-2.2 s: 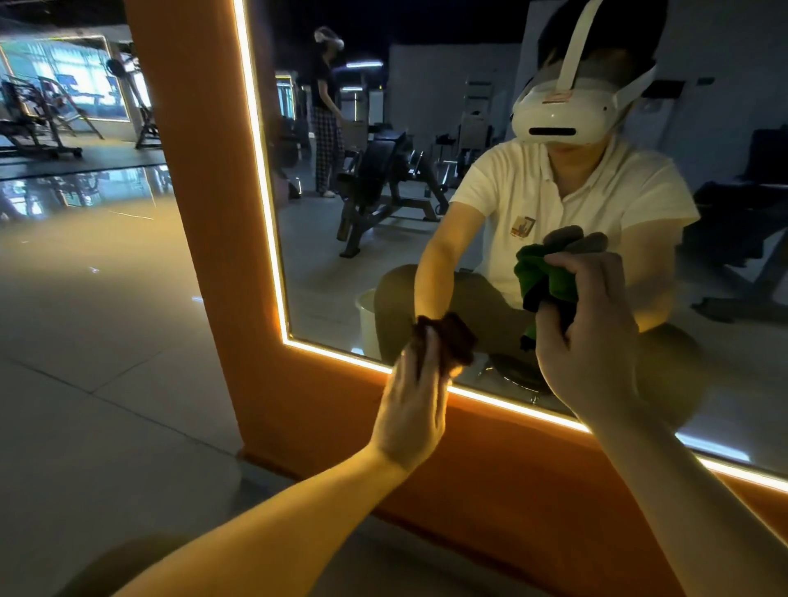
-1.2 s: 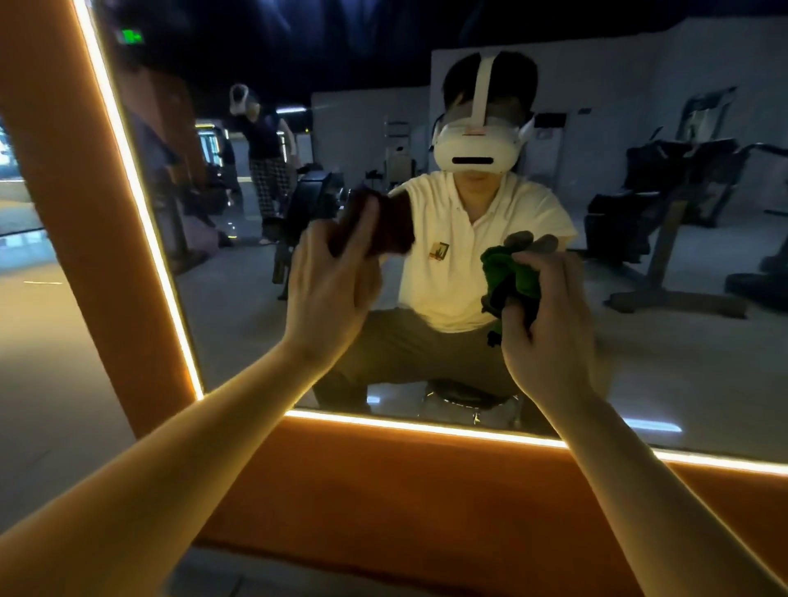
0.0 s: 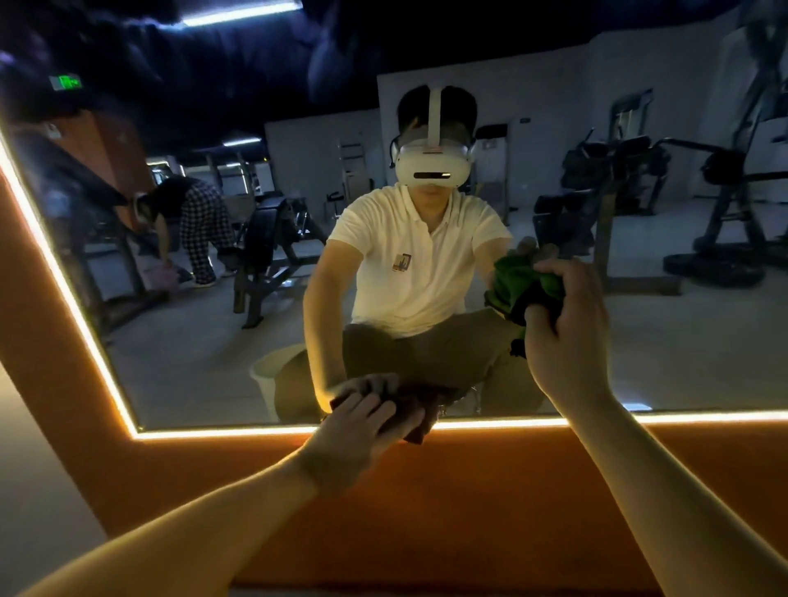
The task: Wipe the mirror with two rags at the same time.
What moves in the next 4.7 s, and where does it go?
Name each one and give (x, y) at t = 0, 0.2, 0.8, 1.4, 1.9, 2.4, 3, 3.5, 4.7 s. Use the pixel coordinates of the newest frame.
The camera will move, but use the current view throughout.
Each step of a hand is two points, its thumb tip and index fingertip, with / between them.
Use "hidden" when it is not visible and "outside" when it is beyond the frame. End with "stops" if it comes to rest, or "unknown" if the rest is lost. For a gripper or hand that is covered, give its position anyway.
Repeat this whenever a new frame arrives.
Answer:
dark red rag: (404, 411) (410, 302) (450, 414) (473, 362) (466, 250) (524, 403) (582, 350) (637, 207) (670, 402)
green rag with black trim: (533, 297) (529, 302) (552, 315) (570, 308) (594, 336) (684, 360) (744, 324) (785, 307) outside
left hand: (384, 433)/(418, 410) (395, 315)/(412, 289) (442, 441)/(472, 416) (457, 390)/(481, 356) (445, 278)/(461, 231) (511, 432)/(533, 410) (559, 381)/(596, 342) (606, 237)/(635, 192) (655, 426)/(692, 397)
right hand: (535, 302)/(538, 271) (535, 313)/(538, 283) (556, 317)/(560, 287) (574, 316)/(582, 287) (603, 337)/(603, 314) (680, 363)/(688, 332) (744, 323)/(749, 300) outside outside

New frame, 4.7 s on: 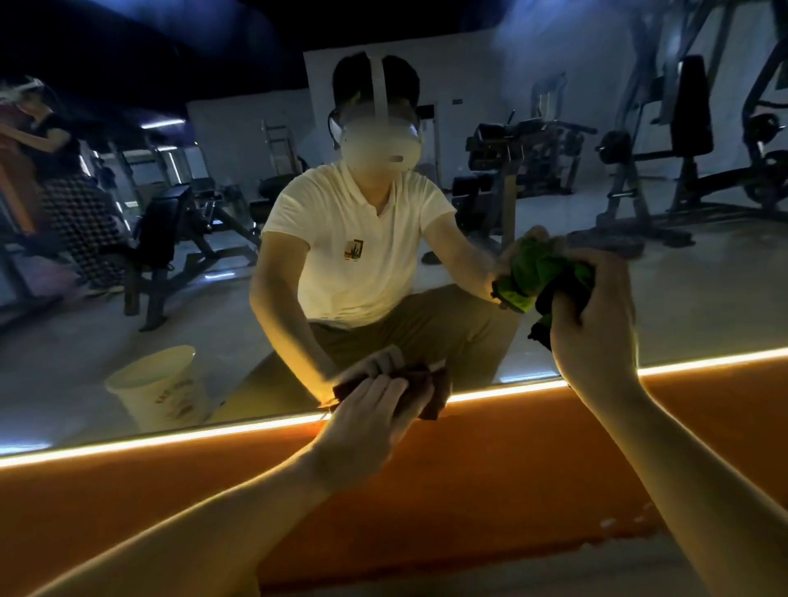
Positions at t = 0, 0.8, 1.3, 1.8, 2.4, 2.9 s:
dark red rag: (411, 389) (486, 341) (535, 309) (535, 367) (594, 292) (605, 188)
green rag with black trim: (559, 287) (617, 295) (640, 287) (673, 326) (780, 340) outside
right hand: (567, 291)/(572, 263) (628, 301)/(633, 274) (655, 296)/(662, 269) (674, 327)/(684, 297) (779, 336)/(785, 306) outside

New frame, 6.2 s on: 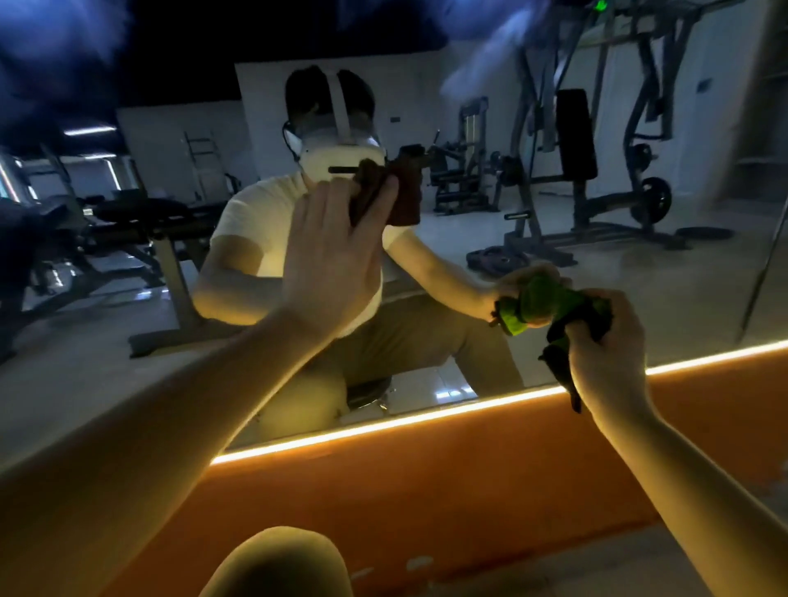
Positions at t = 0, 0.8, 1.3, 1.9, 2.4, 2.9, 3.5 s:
dark red rag: (389, 193) (479, 299) (522, 218) (557, 188) (624, 314) (622, 350) (643, 257)
green rag with black trim: (576, 327) (602, 271) (644, 274) (665, 269) (701, 270) (707, 280) (727, 285)
left hand: (374, 224)/(375, 176) (463, 335)/(486, 294) (507, 248)/(526, 203) (537, 221)/(553, 174) (598, 278)/(603, 255) (611, 376)/(625, 342) (626, 293)/(650, 244)
right hand: (573, 324)/(578, 303) (612, 267)/(613, 244) (656, 267)/(654, 245) (676, 263)/(677, 241) (707, 268)/(710, 245) (712, 277)/(716, 256) (735, 281)/(735, 264)

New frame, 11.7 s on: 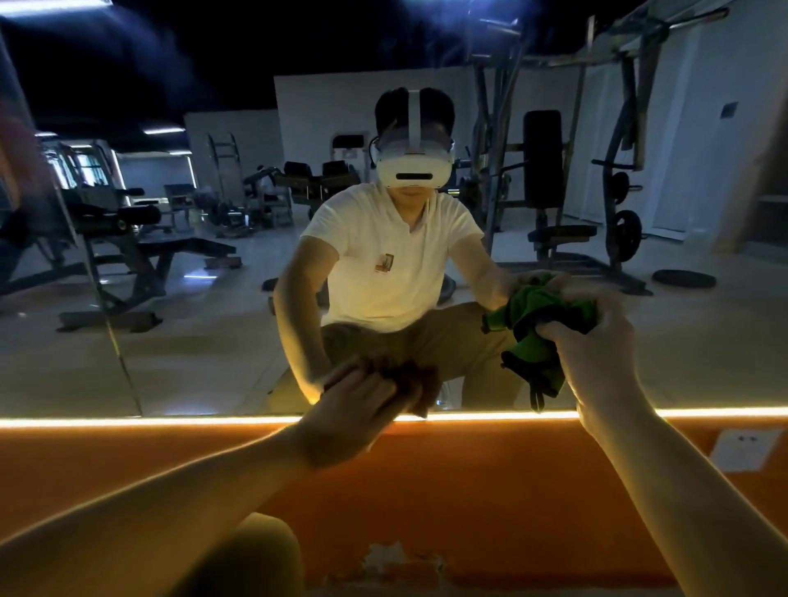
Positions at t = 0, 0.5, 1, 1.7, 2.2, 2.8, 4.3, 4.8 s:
dark red rag: hidden (437, 230) (460, 315) (504, 280) (530, 417) (565, 307) hidden (676, 247)
green rag with black trim: (543, 332) (572, 339) (580, 359) (623, 352) (645, 357) (651, 348) (758, 323) outside
right hand: (539, 321)/(565, 297) (563, 336)/(582, 308) (567, 362)/(580, 340) (612, 351)/(629, 328) (635, 357)/(654, 332) (643, 352)/(660, 326) (750, 317)/(773, 290) outside

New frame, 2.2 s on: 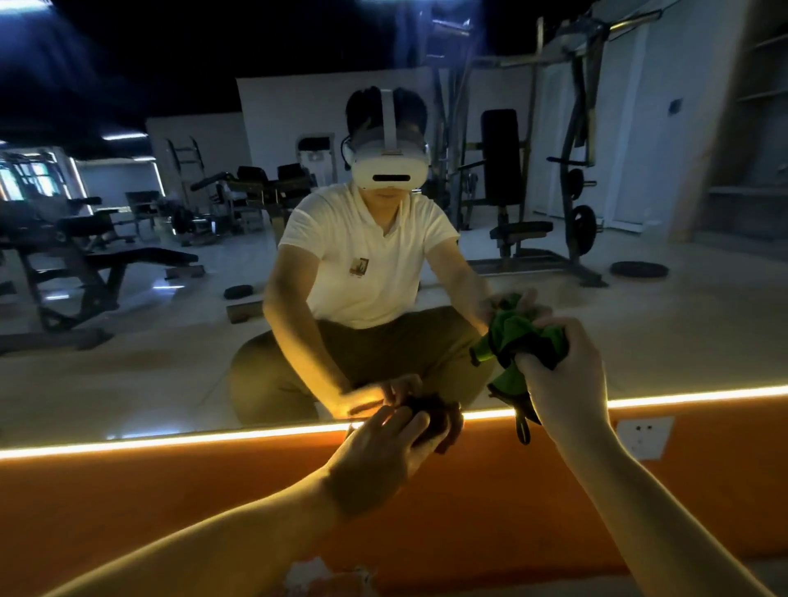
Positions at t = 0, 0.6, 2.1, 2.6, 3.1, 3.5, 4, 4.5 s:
dark red rag: (430, 420) (449, 307) hidden (546, 243) (570, 315) (554, 329) (528, 279) (734, 335)
green rag with black trim: (526, 354) (532, 344) (629, 314) (675, 296) (724, 299) (733, 300) (774, 315) outside
left hand: (408, 441)/(442, 427) (434, 347)/(456, 298) unknown
right hand: (518, 355)/(532, 328) (526, 349)/(539, 322) (622, 309)/(640, 282) (673, 291)/(684, 269) (722, 297)/(733, 271) (730, 300)/(742, 276) (769, 314)/(776, 293) outside

